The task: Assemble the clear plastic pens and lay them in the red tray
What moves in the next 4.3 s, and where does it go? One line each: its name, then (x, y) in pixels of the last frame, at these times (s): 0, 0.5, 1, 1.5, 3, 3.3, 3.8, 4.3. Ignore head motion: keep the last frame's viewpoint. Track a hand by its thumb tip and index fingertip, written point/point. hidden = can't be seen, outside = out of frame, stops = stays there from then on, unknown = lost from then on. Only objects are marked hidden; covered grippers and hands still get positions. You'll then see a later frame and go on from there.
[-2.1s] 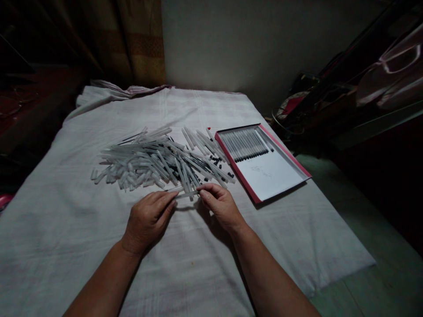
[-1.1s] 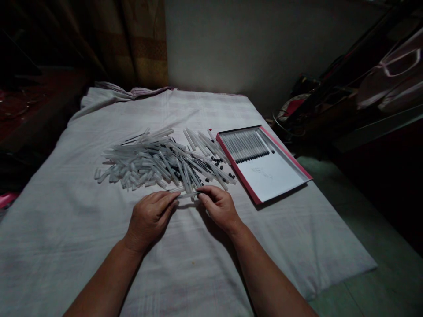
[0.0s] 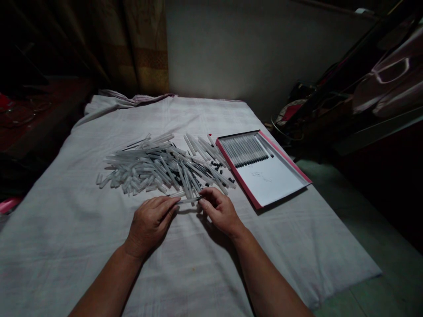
clear plastic pen: (189, 201) (189, 200) (189, 201) (188, 203) (190, 188) (192, 189) (187, 196) (182, 206)
clear pen cap: hidden hidden hidden hidden hidden (164, 197) (168, 201) (170, 207)
left hand: (176, 208)/(180, 200) (176, 208)/(180, 200) (176, 208)/(181, 201) (178, 209)/(182, 202) (158, 193)/(159, 188) (161, 203)/(165, 196) (166, 205)/(169, 200) (168, 210)/(172, 205)
right hand: (200, 200)/(198, 199) (200, 200)/(197, 201) (200, 200)/(197, 203) (198, 201)/(194, 200) (208, 184)/(209, 184) (210, 184)/(210, 185) (204, 189)/(204, 191) (194, 207)/(187, 208)

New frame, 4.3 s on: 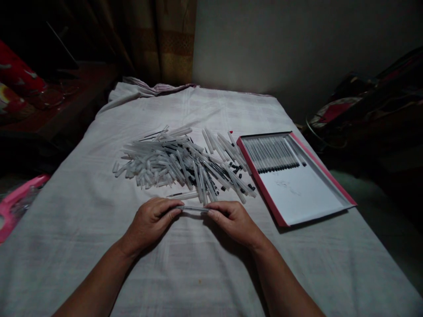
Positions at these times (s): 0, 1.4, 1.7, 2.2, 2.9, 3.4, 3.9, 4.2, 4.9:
clear plastic pen: (194, 209) (295, 145) (295, 145) hidden hidden hidden hidden hidden hidden
clear plastic pen: hidden (187, 195) (187, 195) (187, 195) (185, 197) (190, 206) (185, 198) stops
left hand: (180, 211)/(184, 206) (175, 201)/(178, 197) (174, 202)/(177, 197) (175, 201)/(179, 197) (175, 205)/(180, 197) (183, 214)/(185, 207) (176, 206)/(181, 197) (173, 203)/(178, 194) (171, 201)/(176, 193)
right hand: (208, 212)/(200, 211) (301, 153)/(301, 154) (297, 153)/(297, 154) (280, 150)/(276, 148) (238, 195)/(236, 195) (217, 198)/(211, 198) (214, 192)/(211, 190) (218, 189)/(214, 190) (255, 189)/(252, 190)

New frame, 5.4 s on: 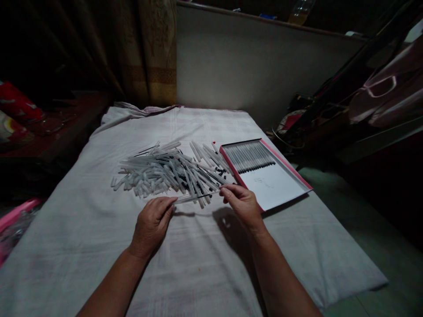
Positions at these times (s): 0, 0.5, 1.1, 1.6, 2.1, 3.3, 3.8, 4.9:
clear plastic pen: (184, 200) (182, 198) (187, 202) (190, 204) stops
right hand: (220, 190)/(217, 190) (214, 199)/(209, 194) (205, 203)/(204, 199) (203, 204)/(200, 201) (202, 203)/(198, 205) (204, 205)/(201, 203) (206, 205)/(202, 206) (203, 204)/(204, 211)

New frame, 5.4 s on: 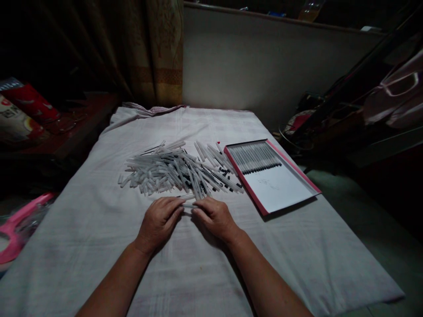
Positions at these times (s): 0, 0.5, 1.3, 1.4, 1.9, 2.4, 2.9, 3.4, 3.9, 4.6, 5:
clear plastic pen: (190, 205) (193, 198) (192, 198) (190, 202) (187, 207) (188, 208) (189, 216) (187, 216) (184, 218) (187, 218) (186, 214)
clear pen cap: hidden hidden (164, 194) (167, 198) (169, 205) (172, 207) (178, 217) hidden hidden hidden hidden
left hand: (179, 208)/(182, 200) (157, 184)/(155, 181) (161, 193)/(159, 194) (165, 197)/(164, 196) (170, 204)/(170, 204) (172, 206)/(173, 205) (181, 219)/(178, 228) (178, 222)/(167, 237) (170, 220)/(178, 235) (177, 219)/(172, 238) (176, 214)/(172, 233)
right hand: (195, 210)/(192, 206) (202, 205)/(199, 204) (202, 206)/(196, 201) (204, 208)/(196, 204) (201, 212)/(194, 211) (201, 213)/(195, 212) (202, 216)/(197, 217) (202, 216)/(200, 218) (199, 218)/(197, 221) stops

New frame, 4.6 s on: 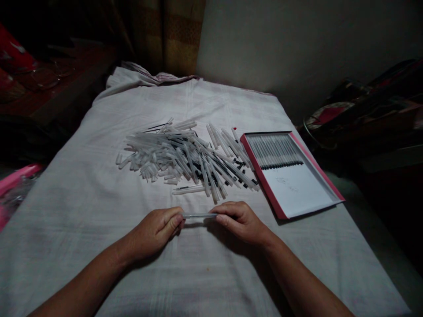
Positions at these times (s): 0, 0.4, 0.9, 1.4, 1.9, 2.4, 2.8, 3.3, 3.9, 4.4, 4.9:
clear plastic pen: (198, 216) (197, 211) (280, 147) (300, 145) (296, 144) (296, 142) (296, 141) (296, 139) (304, 152) stops
left hand: (186, 215)/(178, 234) (185, 210)/(178, 229) (163, 189)/(168, 199) (165, 189)/(168, 197) (167, 189)/(169, 197) (166, 191)/(169, 198) (166, 191)/(168, 198) (166, 191)/(169, 198) (167, 192)/(170, 197) (170, 194)/(171, 197) (180, 212)/(179, 203)
right hand: (215, 217)/(207, 219) (211, 215)/(206, 220) (283, 158)/(277, 156) (304, 152)/(304, 150) (296, 151)/(297, 152) (296, 152)/(294, 151) (294, 152)/(290, 149) (292, 151)/(287, 147) (272, 144)/(268, 141) (222, 193)/(223, 193) (217, 202)/(209, 196)

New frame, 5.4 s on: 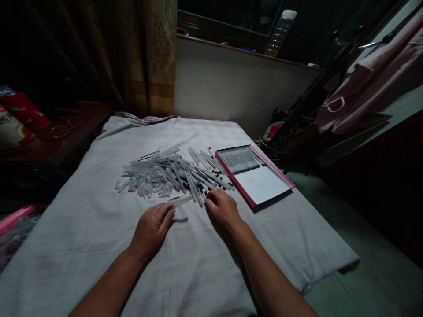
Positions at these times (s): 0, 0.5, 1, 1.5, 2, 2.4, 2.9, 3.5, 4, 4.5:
clear plastic pen barrel: (182, 202) (181, 202) (181, 203) (184, 204) (178, 201) (180, 200) (183, 204) (186, 206) stops
thin black ink refill: hidden (209, 181) (211, 192) (196, 197) hidden hidden hidden hidden hidden hidden
small black end plug: hidden hidden hidden hidden hidden hidden (206, 193) (197, 201) (197, 202) hidden
right hand: (207, 199)/(205, 198) (221, 189)/(219, 189) (229, 181)/(228, 183) (211, 189)/(209, 190) (185, 212)/(185, 188) (209, 194)/(205, 190) (206, 196)/(205, 193) (196, 205)/(196, 200) (197, 205)/(195, 201) (198, 204)/(197, 212)

